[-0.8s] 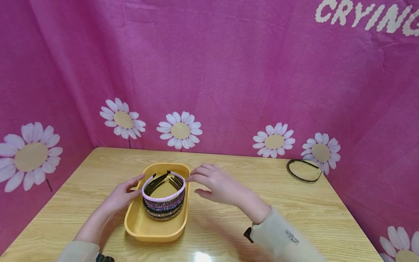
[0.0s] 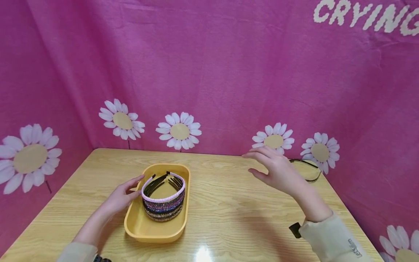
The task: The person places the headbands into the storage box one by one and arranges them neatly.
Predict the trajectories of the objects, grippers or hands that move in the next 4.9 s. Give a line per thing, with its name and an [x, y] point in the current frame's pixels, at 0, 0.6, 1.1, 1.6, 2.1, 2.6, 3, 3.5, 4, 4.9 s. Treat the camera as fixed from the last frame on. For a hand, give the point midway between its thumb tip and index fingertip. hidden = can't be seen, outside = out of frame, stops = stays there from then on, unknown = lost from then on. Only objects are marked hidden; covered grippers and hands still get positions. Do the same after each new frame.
dark sparkly headband: [306, 171] [306, 171] [306, 171] [306, 171] [303, 169] [299, 173] [295, 176] [291, 177] [289, 176] [281, 164]
right hand: [247, 163] [276, 164] [288, 167] [290, 170] [291, 173] [291, 177] [290, 180] [287, 181] [291, 177] [286, 166]

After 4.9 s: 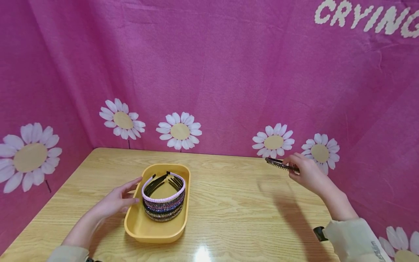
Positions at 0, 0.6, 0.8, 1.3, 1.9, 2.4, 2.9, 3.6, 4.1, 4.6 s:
dark sparkly headband: [282, 164] [272, 153] [266, 148] [249, 142] [224, 140] [197, 149] [179, 159] [165, 174] [163, 181] [164, 188]
right hand: [286, 167] [278, 159] [273, 156] [257, 153] [235, 155] [212, 163] [196, 171] [180, 183] [178, 188] [177, 193]

